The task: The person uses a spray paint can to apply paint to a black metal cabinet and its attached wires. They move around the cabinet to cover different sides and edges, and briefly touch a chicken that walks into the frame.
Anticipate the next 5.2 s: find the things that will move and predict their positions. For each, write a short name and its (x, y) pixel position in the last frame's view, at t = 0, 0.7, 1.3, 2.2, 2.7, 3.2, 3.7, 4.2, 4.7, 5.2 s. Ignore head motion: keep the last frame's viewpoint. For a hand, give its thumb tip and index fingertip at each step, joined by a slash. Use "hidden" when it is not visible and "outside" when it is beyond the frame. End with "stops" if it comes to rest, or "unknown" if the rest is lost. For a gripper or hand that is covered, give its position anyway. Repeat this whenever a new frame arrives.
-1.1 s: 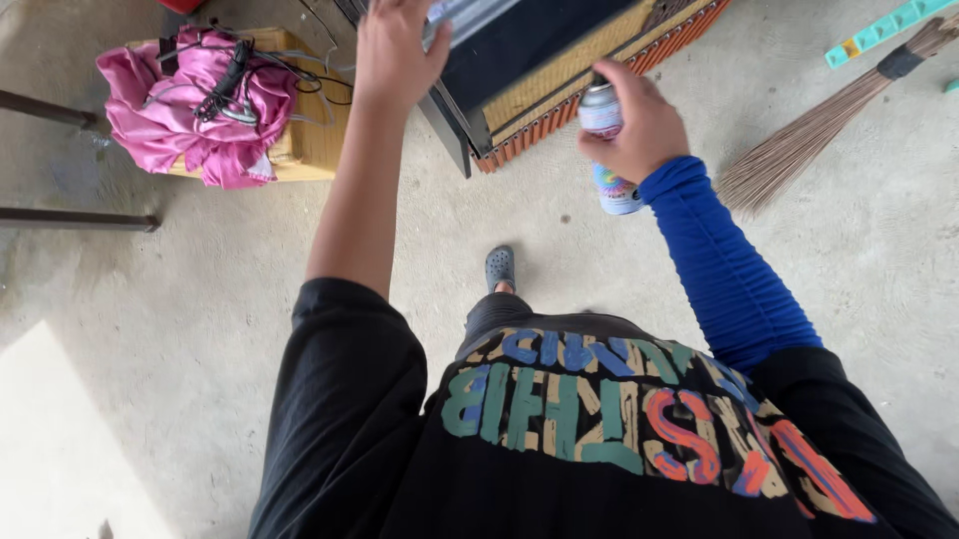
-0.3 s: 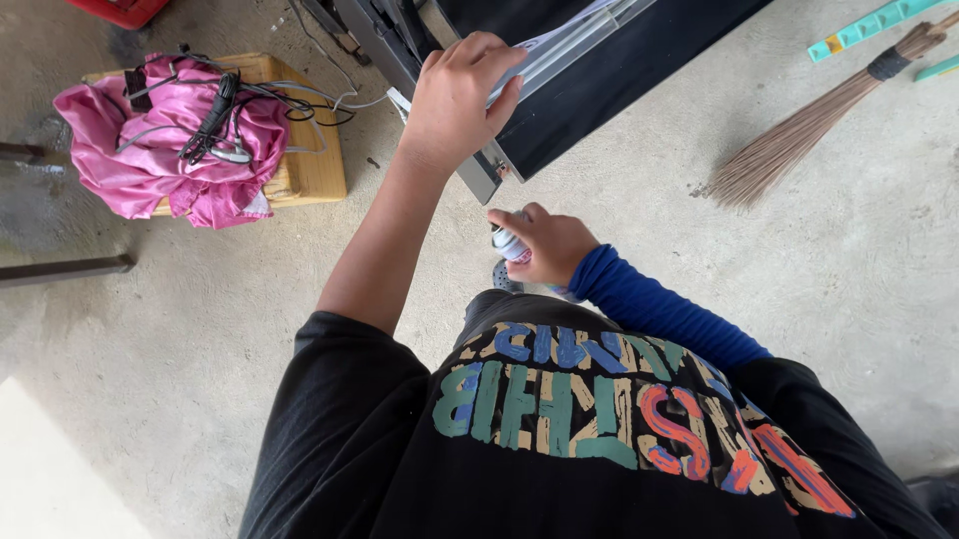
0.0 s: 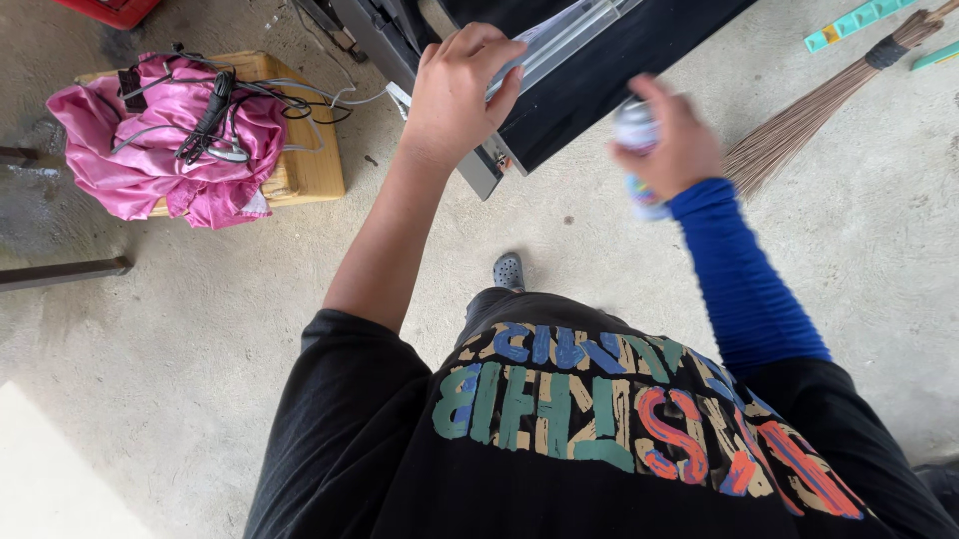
spray paint can: (641, 157) (630, 315) (631, 469) (659, 455) (678, 320) (750, 247) (717, 94) (318, 265) (209, 306) (318, 328)
white paper sheet: (548, 25) (611, 64) stops
left hand: (514, 68)/(519, 52) (433, 255)/(420, 259) (468, 357)/(449, 360) (455, 379)/(434, 357) (466, 191)/(453, 203) (534, 116)/(524, 122) (496, 213)/(488, 220) (272, 365)/(276, 367) (220, 365)/(227, 368) (267, 353)/(269, 350)
right hand: (614, 148)/(641, 83) (605, 312)/(661, 259) (609, 459)/(667, 432) (644, 442)/(719, 421) (655, 312)/(746, 267) (736, 232)/(823, 179) (709, 81)/outside (287, 256)/(272, 200) (194, 313)/(148, 260) (299, 302)/(293, 263)

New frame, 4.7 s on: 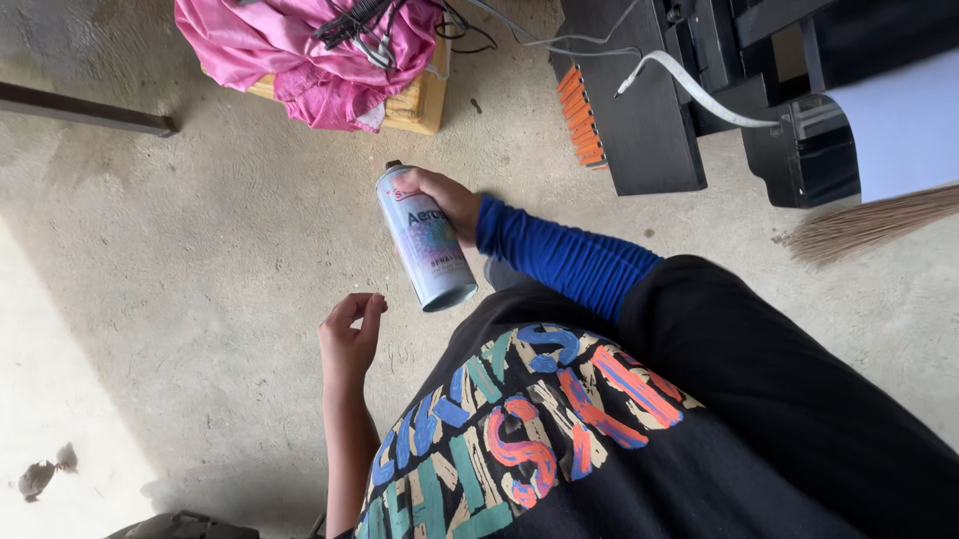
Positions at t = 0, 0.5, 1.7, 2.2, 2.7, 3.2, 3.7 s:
spray paint can: (426, 238) (529, 298) outside outside outside outside outside
left hand: (377, 297)/(377, 301) (430, 299)/(426, 295) (859, 473)/(837, 458) outside outside outside outside
right hand: (399, 240)/(387, 167) (537, 268)/(518, 217) outside outside outside outside outside

